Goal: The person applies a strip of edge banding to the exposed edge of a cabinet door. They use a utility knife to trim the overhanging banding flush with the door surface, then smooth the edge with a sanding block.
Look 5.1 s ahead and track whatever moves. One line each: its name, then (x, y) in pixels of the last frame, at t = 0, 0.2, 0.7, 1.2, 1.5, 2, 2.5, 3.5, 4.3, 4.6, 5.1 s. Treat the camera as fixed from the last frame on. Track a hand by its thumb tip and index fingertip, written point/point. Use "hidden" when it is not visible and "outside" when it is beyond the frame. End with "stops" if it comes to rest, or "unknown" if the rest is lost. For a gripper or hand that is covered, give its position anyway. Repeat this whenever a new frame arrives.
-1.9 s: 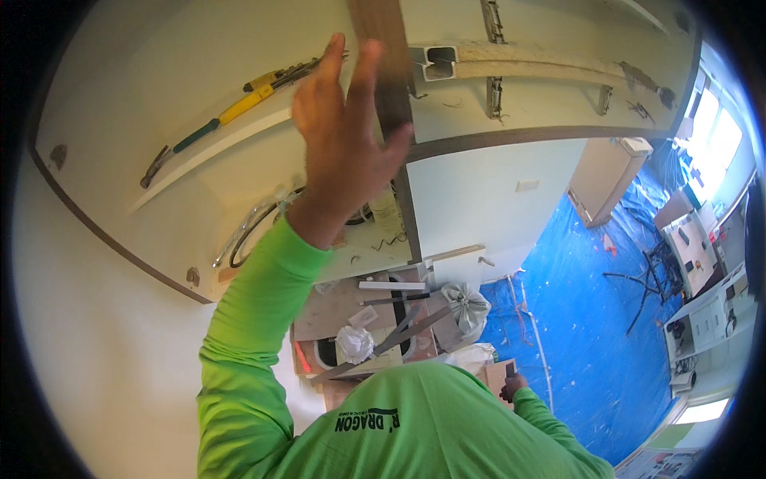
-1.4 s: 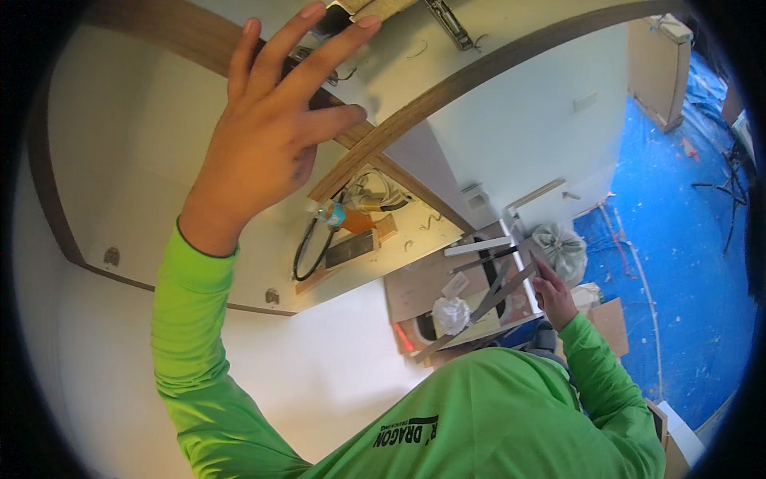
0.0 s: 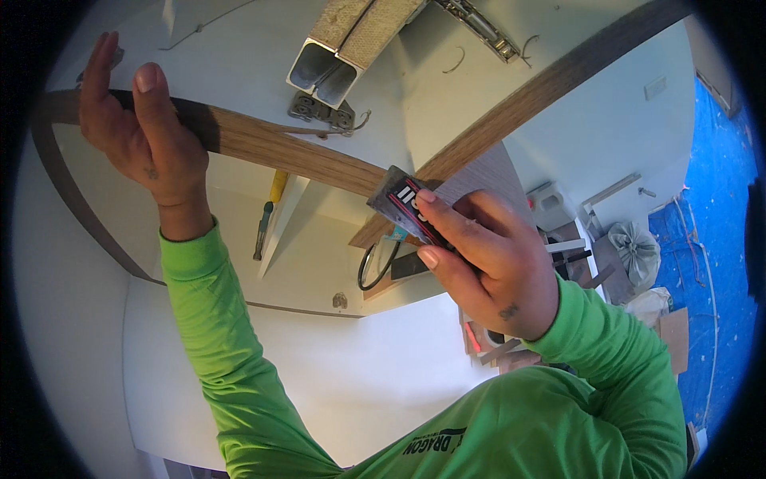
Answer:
flat metal trimming blade with black and red label: (407, 207) (408, 206) (400, 196) (393, 189) (398, 194) (399, 195) (398, 191) (387, 184) (379, 186) (372, 184) (362, 177)
left hand: (146, 67)/(115, 37) (147, 68)/(114, 40) (155, 58)/(119, 34) (155, 59)/(120, 37) (157, 57)/(120, 35) stops
right hand: (430, 261)/(426, 199) (429, 258)/(422, 198) (423, 248)/(415, 188) (416, 246)/(406, 184) (419, 248)/(411, 188) (417, 246)/(410, 186) (414, 239)/(408, 181) (417, 236)/(405, 179) (403, 236)/(395, 175) (398, 230)/(385, 173) (386, 229)/(377, 165)

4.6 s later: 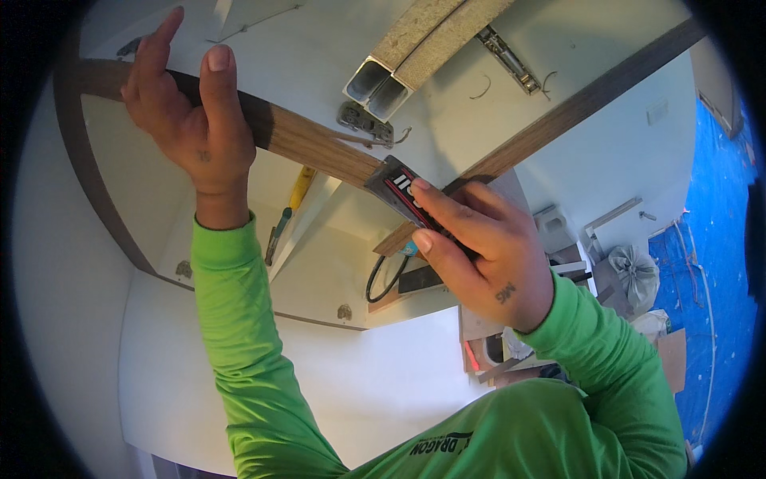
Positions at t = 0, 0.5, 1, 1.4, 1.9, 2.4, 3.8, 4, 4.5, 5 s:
flat metal trimming blade with black and red label: (405, 194) (396, 187) (550, 312) (649, 386) (668, 378) (671, 376) (669, 371) (663, 368) stops
left hand: (221, 47)/(181, 16) (221, 50)/(185, 14) (262, 80)/(251, 45) (377, 156)/(384, 143) (448, 268)/(438, 248) (493, 399)/(508, 400) (450, 198)/(413, 204) (451, 199)/(414, 202) (449, 191)/(425, 192) (447, 196)/(417, 202)
right hand: (425, 237)/(418, 185) (415, 235)/(411, 177) (557, 332)/(550, 303) (641, 385)/(650, 382) (660, 385)/(659, 387) (658, 388)/(663, 382) (659, 385)/(663, 379) (653, 382)/(657, 377) (658, 379)/(661, 374) (654, 376)/(656, 378)

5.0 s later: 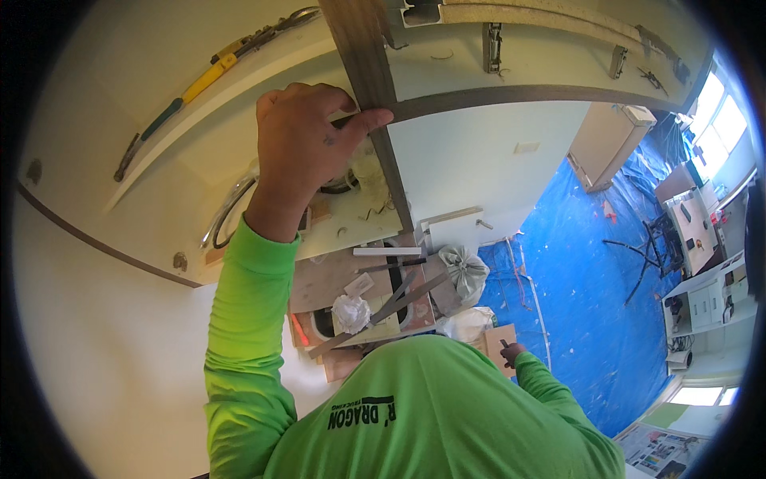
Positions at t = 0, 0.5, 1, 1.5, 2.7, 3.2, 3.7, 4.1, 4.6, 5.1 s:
flat metal trimming blade with black and red label: (505, 346) (510, 352) (470, 271) (462, 254) (422, 290) (375, 303) (307, 301) (280, 330) (228, 249) (284, 127)
claw hammer with green grip: (146, 134) (146, 134) (146, 134) (146, 134) (146, 134) (146, 134) (154, 133) (162, 108) (382, 280) (436, 205)
left hand: (380, 119)/(345, 118) (370, 120)/(340, 119) (358, 119)/(336, 119) (348, 125)/(323, 117) (414, 321)/(415, 311) (392, 324)/(397, 310) (324, 309)/(327, 312) (292, 333)/(297, 334) (259, 249)/(251, 246) (334, 130)/(315, 120)
right hand: (500, 354)/(502, 356) (502, 359)/(505, 358) (464, 278)/(456, 279) (451, 253)/(437, 247) (414, 285)/(399, 288) (365, 307)/(356, 309) (144, 145)/(149, 128) (149, 128)/(153, 118) (347, 297)/(350, 273) (428, 221)/(433, 235)

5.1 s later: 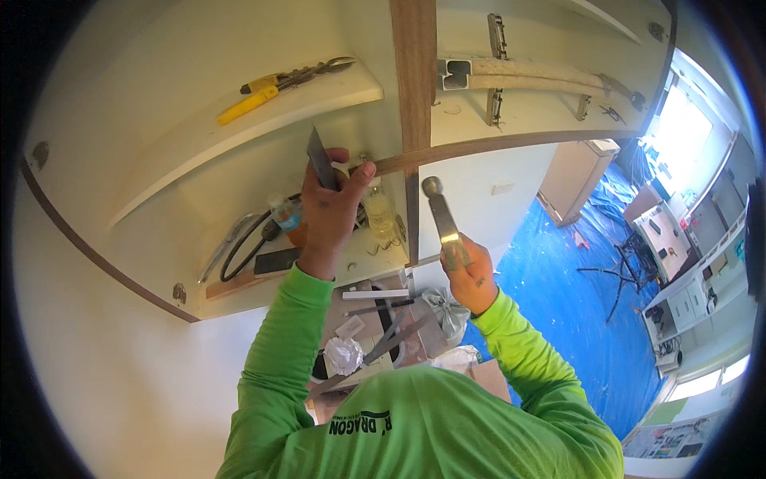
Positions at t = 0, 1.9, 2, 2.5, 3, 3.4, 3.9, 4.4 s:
flat metal trimming blade with black and red label: (321, 160) hidden (157, 278) (329, 168) (330, 182) (345, 192) (350, 180) (345, 180)
claw hammer with green grip: (448, 234) hidden (599, 256) (439, 215) (423, 209) (441, 223) (433, 203) (445, 206)
left hand: (368, 167)/(348, 158) (120, 386)/(83, 366) (220, 245)/(195, 226) (370, 163)/(362, 161) (371, 169)/(361, 166) (390, 178)/(380, 177) (400, 164)/(389, 167) (401, 168)/(389, 171)

